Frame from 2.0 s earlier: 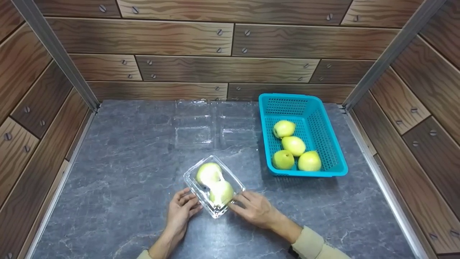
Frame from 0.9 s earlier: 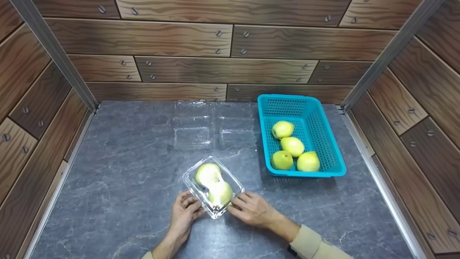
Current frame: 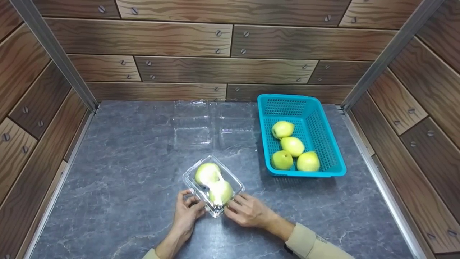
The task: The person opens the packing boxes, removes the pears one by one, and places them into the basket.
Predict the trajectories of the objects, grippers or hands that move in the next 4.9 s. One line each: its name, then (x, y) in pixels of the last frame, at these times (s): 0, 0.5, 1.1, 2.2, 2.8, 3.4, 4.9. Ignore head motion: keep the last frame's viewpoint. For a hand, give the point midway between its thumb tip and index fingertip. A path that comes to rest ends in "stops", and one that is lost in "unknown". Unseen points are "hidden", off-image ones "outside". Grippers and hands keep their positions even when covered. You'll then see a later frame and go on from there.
left hand: (208, 197) (208, 197) (207, 197) (206, 199) (206, 201) (195, 187) (201, 165)
right hand: (233, 209) (233, 208) (233, 209) (237, 202) (244, 190) (251, 187) (253, 188)

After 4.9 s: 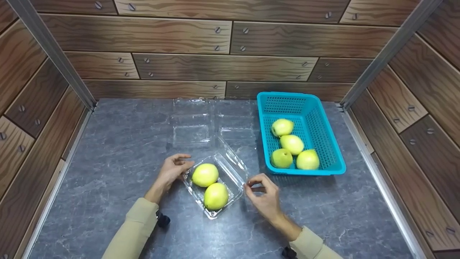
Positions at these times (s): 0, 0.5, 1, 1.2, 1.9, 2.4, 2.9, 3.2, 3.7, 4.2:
clear plastic clamshell box: (216, 182) (215, 182) (215, 182) (215, 182) (215, 183) (214, 183) (213, 185) (211, 186) (210, 190) (209, 191)
yellow-green pear: (216, 196) (216, 196) (219, 197) (220, 197) (223, 199) (223, 200) (223, 203) (222, 205) (222, 210) (222, 211)
yellow-green pear: (205, 175) (205, 175) (203, 179) (202, 181) (201, 187) (200, 190) (198, 196) (197, 200) (197, 204) (197, 205)
left hand: (201, 163) (202, 166) (200, 171) (200, 174) (198, 183) (197, 188) (195, 195) (194, 198) (193, 205) (193, 206)
right hand: (253, 186) (253, 182) (254, 177) (253, 174) (252, 165) (249, 163) (245, 161) (243, 162) (240, 164) (239, 166)

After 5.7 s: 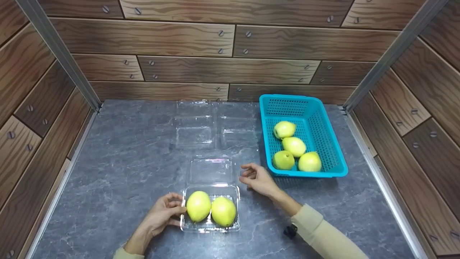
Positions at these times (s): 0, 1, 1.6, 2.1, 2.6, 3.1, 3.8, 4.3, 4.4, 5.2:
yellow-green pear: (224, 212) (224, 212) (223, 212) (222, 212) (222, 212) (224, 209) (227, 204) (237, 191) (240, 188) (264, 159)
right hand: (247, 174) (239, 199) (232, 212) (227, 216) (225, 218) (226, 213) (232, 209) (242, 197) (244, 194) (266, 166)

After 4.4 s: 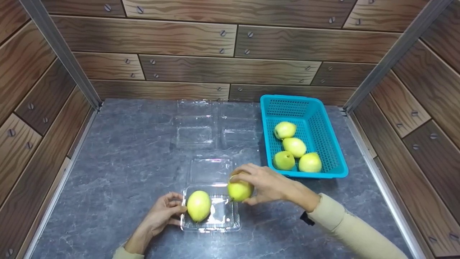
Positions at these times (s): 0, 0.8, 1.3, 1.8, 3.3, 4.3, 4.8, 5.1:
yellow-green pear: (240, 189) (265, 159) (273, 148) (281, 142) (278, 142) stops
right hand: (245, 194) (267, 166) (275, 155) (283, 148) (280, 146) (279, 142) (274, 142) (267, 149)

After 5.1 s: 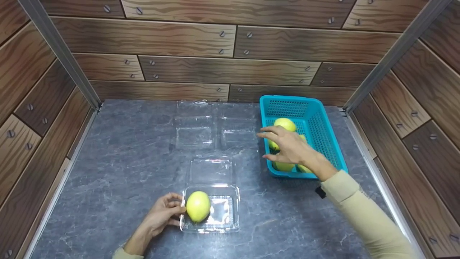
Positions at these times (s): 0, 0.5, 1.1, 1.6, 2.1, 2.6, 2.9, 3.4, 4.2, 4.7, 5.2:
yellow-green pear: (198, 206) (198, 206) (198, 206) (198, 206) (198, 207) (198, 207) (198, 208) (198, 208) (207, 205) (222, 196) (241, 183)
right hand: (266, 150) (251, 164) (232, 185) (220, 202) (212, 213) (208, 213) (206, 214) (204, 214) (214, 211) (229, 201) (246, 191)

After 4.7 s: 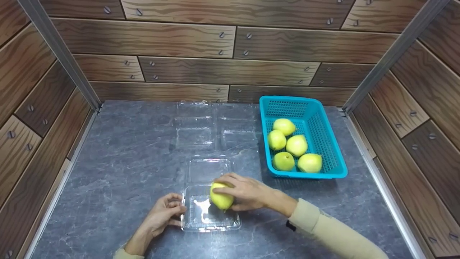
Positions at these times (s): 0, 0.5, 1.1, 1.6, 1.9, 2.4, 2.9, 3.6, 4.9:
yellow-green pear: (222, 196) (241, 183) (262, 166) (281, 144) (293, 138) (302, 130) (305, 127) (307, 127) (304, 133)
right hand: (229, 202) (246, 191) (266, 173) (284, 154) (294, 144) (303, 135) (305, 131) (309, 128) (305, 134)

